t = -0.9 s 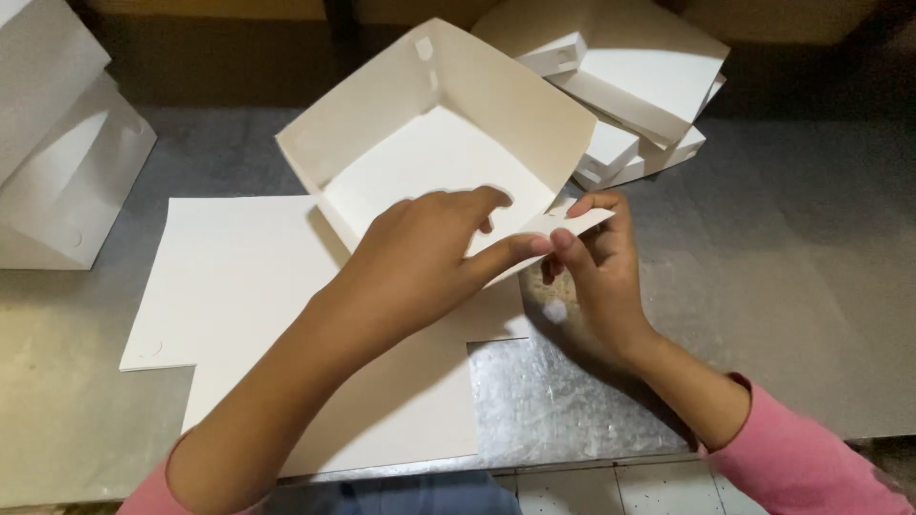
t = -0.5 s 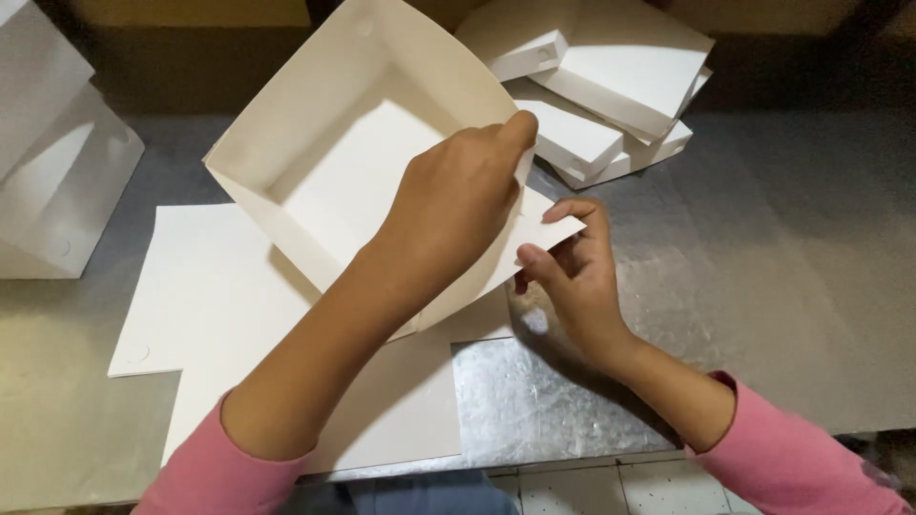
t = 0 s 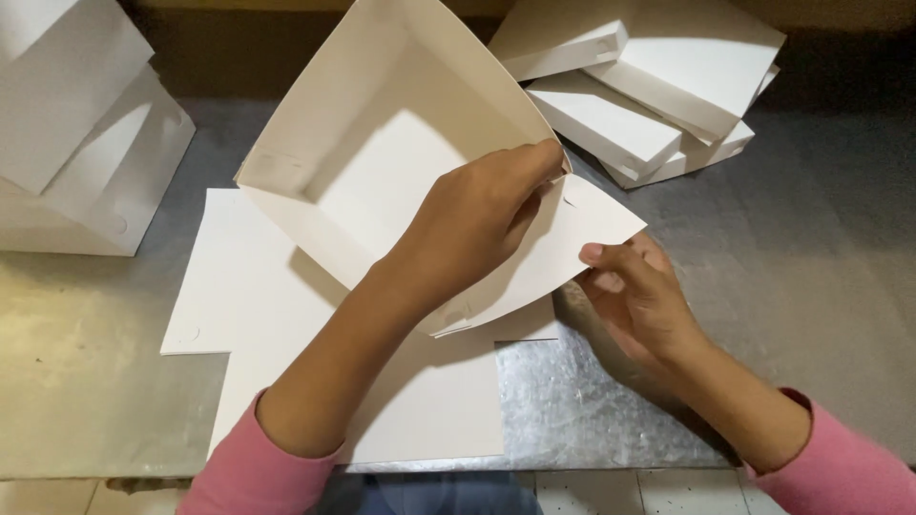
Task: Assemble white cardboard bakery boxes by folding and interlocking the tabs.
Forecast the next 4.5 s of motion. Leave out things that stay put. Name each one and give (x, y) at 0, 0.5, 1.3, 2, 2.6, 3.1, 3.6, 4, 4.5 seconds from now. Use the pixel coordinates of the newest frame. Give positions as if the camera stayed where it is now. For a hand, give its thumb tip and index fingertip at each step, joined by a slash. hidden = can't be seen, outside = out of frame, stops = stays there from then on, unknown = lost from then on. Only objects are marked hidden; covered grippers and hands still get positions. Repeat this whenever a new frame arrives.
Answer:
deep white cardboard box: (415, 172) (420, 171) (418, 176) (420, 179) (427, 174) (433, 172) (437, 179) (447, 188) (459, 159)
left hand: (545, 189)/(552, 169) (562, 190)/(560, 168) (571, 205)/(571, 186) (585, 234)/(597, 205) (577, 218)/(575, 195) (585, 234)/(583, 214) (579, 281)/(582, 244) (543, 267)/(559, 247) (532, 256)/(538, 260)
right hand: (595, 254)/(586, 229) (594, 257)/(595, 218) (599, 257)/(595, 227) (610, 235)/(596, 209) (621, 231)/(612, 229) (618, 230)/(611, 229) (591, 244)/(577, 242) (603, 236)/(601, 248) (706, 151)/(719, 85)

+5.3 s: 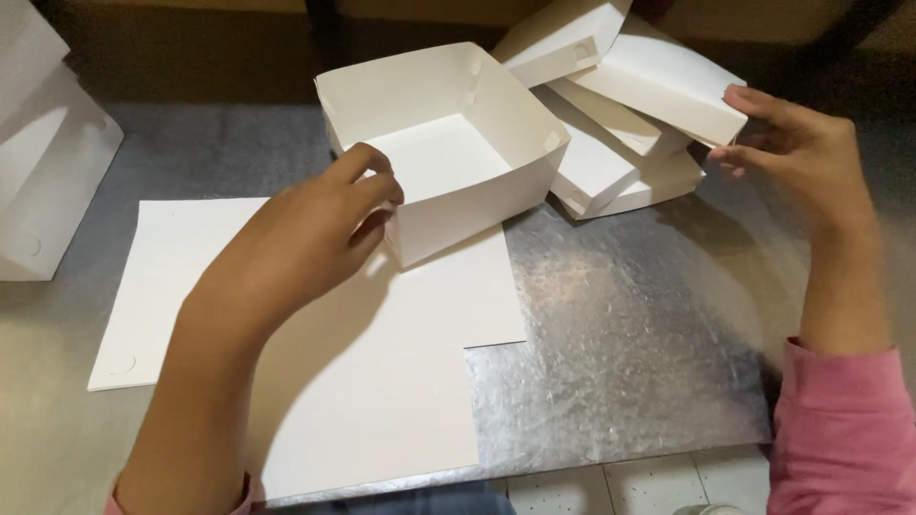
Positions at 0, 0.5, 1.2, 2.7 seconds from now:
deep white cardboard box: (441, 150) (429, 146) (424, 145) (517, 180)
shallow white cardboard lid: (663, 83) (669, 86) (691, 100) (771, 81)
left hand: (384, 224)/(395, 206) (389, 225)/(357, 185) (381, 213)/(344, 190) (423, 264)/(399, 237)
right hand: (727, 139)/(734, 94) (724, 152)/(733, 116) (726, 143)/(755, 107) (857, 132)/(864, 106)

